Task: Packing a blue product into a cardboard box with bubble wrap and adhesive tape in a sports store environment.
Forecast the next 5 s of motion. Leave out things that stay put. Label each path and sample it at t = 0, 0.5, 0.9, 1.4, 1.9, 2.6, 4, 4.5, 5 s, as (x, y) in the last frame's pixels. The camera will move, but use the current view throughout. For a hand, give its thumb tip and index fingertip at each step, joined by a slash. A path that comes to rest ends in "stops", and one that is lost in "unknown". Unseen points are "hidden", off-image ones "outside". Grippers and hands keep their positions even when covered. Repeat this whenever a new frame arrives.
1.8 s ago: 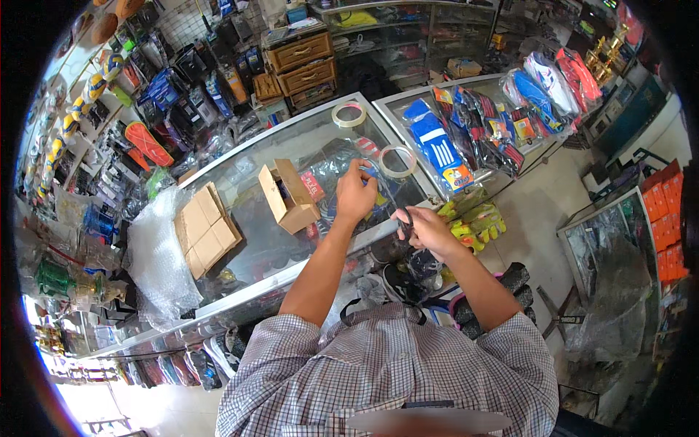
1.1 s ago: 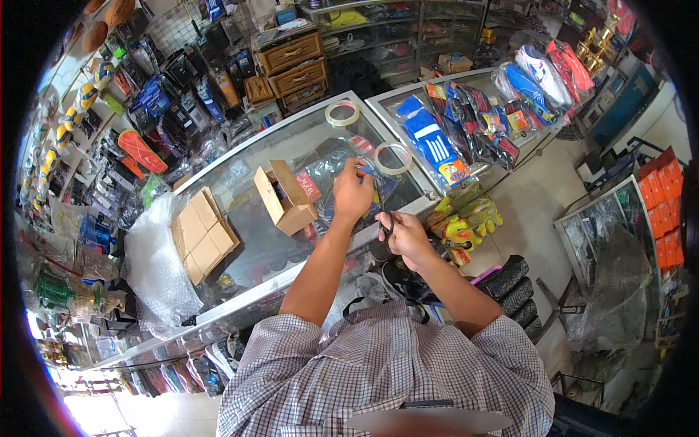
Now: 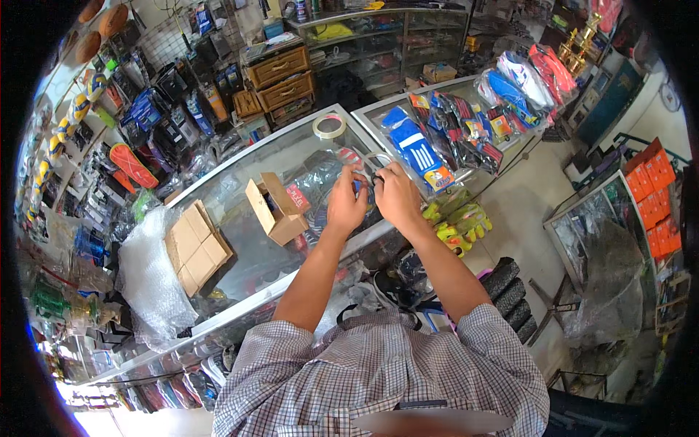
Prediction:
small brown cardboard box: (276, 210) (276, 210) (276, 210) (275, 208) (277, 210) (274, 209) (327, 161) (326, 165) (321, 169)
left hand: (363, 187)/(358, 169) (307, 184)/(297, 165) (259, 215)/(236, 198) (259, 206)/(243, 186) (264, 199)/(255, 175) (264, 202)/(247, 192) (321, 174)/(301, 152) (300, 186)/(282, 165) (186, 278)/(170, 270)
right hand: (378, 182)/(379, 174) (330, 193)/(331, 173) (291, 225)/(294, 181) (287, 235)/(279, 202) (286, 235)/(279, 205) (286, 233)/(280, 199) (330, 177)/(347, 161) (313, 196)/(328, 172) (205, 275)/(196, 256)

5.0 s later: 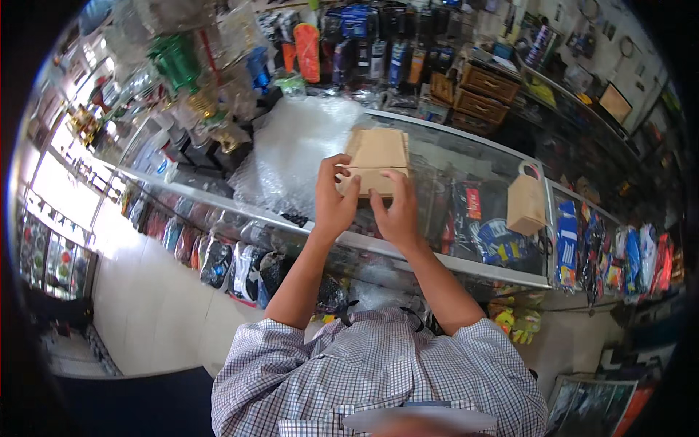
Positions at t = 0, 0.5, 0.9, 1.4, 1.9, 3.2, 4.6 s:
bubble wrap sheet: (304, 147) (304, 147) (304, 147) (304, 147) (304, 147) (330, 144) (440, 180)
left hand: (357, 179)/(350, 160) (284, 188)/(262, 173) (281, 188)/(267, 175) (273, 185)/(265, 181) (297, 191)/(286, 178) (310, 182)/(291, 150) (404, 221)/(425, 208)
right hand: (374, 193)/(385, 172) (338, 187)/(342, 166) (342, 186)/(339, 173) (342, 186)/(344, 172) (347, 186)/(344, 180) (365, 171)/(362, 155) (469, 211)/(486, 194)

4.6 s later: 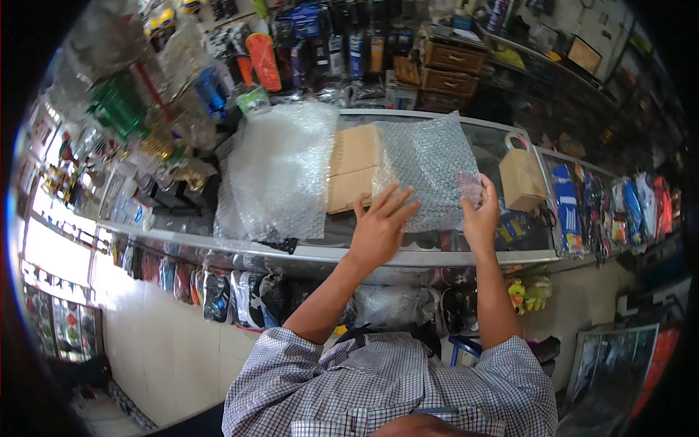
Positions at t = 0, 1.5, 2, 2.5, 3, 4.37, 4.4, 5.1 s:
small brown cardboard box: (522, 180) (522, 180) (513, 179) (514, 178) (498, 192) (457, 202) (457, 202) (459, 196)
bubble wrap sheet: (426, 173) (481, 181) (481, 181) (481, 181) (481, 181) (481, 181) (481, 181) (474, 168)
left hand: (395, 223)/(415, 205) (466, 214)/(474, 191) (508, 161)/(494, 137) (512, 158)/(500, 150) (484, 174)/(468, 170) (429, 246)/(436, 230) (427, 246)/(434, 232) (433, 223)/(433, 220)
right hand: (461, 197)/(475, 175) (498, 219)/(521, 197) (502, 215)/(533, 188) (501, 214)/(525, 186) (499, 225)/(520, 192) (475, 225)/(489, 190) (476, 225)/(491, 191) (468, 233)/(473, 220)

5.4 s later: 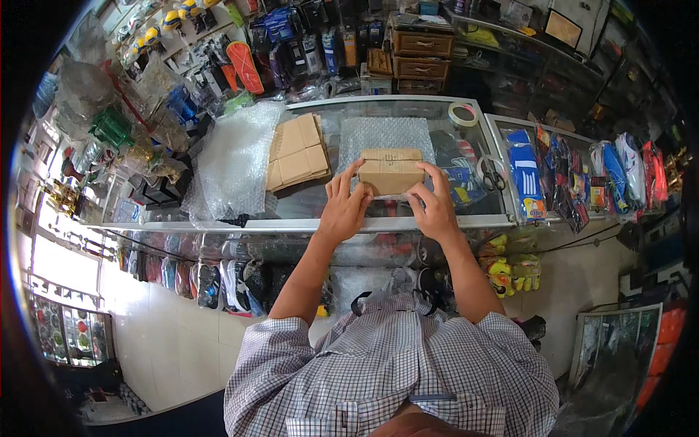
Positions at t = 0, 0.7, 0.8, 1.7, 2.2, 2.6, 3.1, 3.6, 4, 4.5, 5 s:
small brown cardboard box: (391, 172) (394, 174) (394, 175) (396, 176) (394, 160) (388, 177) (393, 161) (392, 155) stops
bubble wrap sheet: (384, 140) (388, 152) (388, 155) (389, 164) (394, 159) (387, 173) (385, 159) stops
left hand: (368, 198)/(365, 191) (378, 184)/(370, 154) (383, 188)/(375, 154) (375, 158)/(381, 156) (367, 139)/(369, 144) (365, 172)/(357, 169) (358, 162)/(351, 153) (405, 168)/(407, 156) (468, 190)/(471, 179) (468, 181)/(469, 175) (471, 179)/(463, 162)
right hand: (409, 195)/(413, 194) (408, 174)/(417, 174) (411, 171)/(419, 172) (407, 207)/(414, 159) (404, 177)/(418, 145) (403, 172)/(420, 165) (407, 145)/(424, 150) (447, 166)/(464, 152) (488, 181)/(496, 171) (485, 187)/(498, 173) (486, 185)/(501, 179)

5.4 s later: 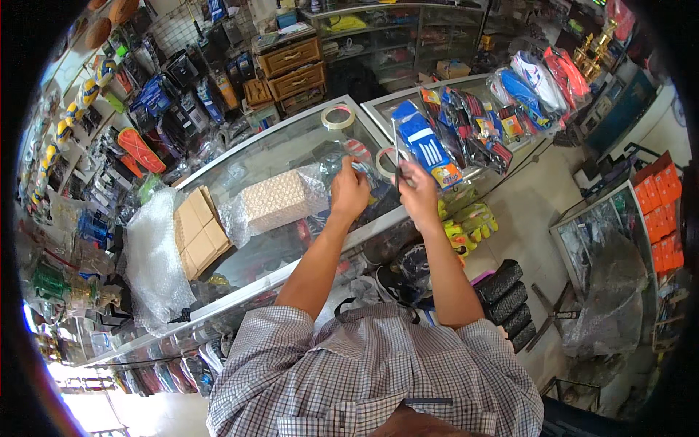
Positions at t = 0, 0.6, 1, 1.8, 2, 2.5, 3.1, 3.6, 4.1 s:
black-handled scissors: (398, 166) (390, 219) (395, 197) (388, 165) stops
left hand: (364, 175)/(357, 162) (362, 174)/(359, 160) (363, 171)/(357, 158) (377, 175)/(376, 157) (366, 183)/(361, 169) (279, 220)/(245, 203) (288, 227)/(250, 199) (283, 222)/(238, 207) (275, 217)/(261, 202)
right hand: (392, 176)/(396, 165) (383, 205)/(381, 218) (386, 205)/(391, 200) (389, 177)/(393, 177) (376, 175)/(380, 169) (299, 213)/(301, 160) (307, 216)/(299, 166) (301, 214)/(304, 183) (298, 208)/(307, 186)

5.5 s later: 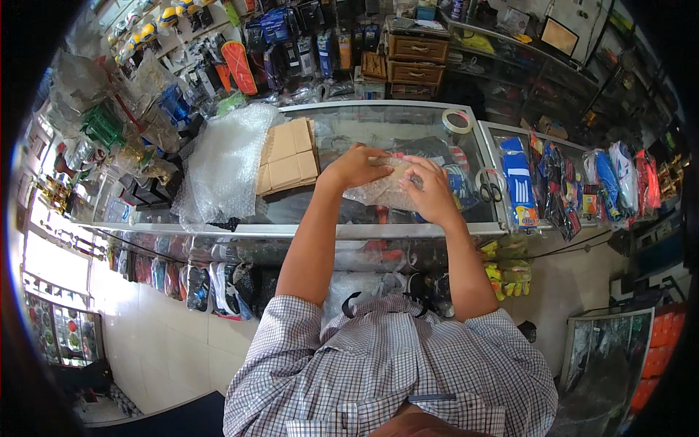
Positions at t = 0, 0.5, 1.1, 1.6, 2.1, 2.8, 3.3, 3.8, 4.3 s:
small brown cardboard box: (388, 184) (390, 184) (391, 183) (399, 184) stops
bubble wrap sheet: (386, 186) (389, 186) (389, 185) (399, 187) stops
left hand: (389, 173)/(386, 158) (389, 164)/(389, 155) (392, 169)/(391, 152) (389, 175)/(402, 153) (385, 175)/(398, 154) (392, 171)/(396, 162) stops
right hand: (402, 184)/(407, 179) (400, 183)/(407, 180) (403, 181)/(408, 176) (409, 172)/(412, 163) (408, 150)/(409, 145) (409, 178)/(411, 158) (409, 180)/(412, 166) (406, 174)/(409, 167) (405, 163)/(413, 149)

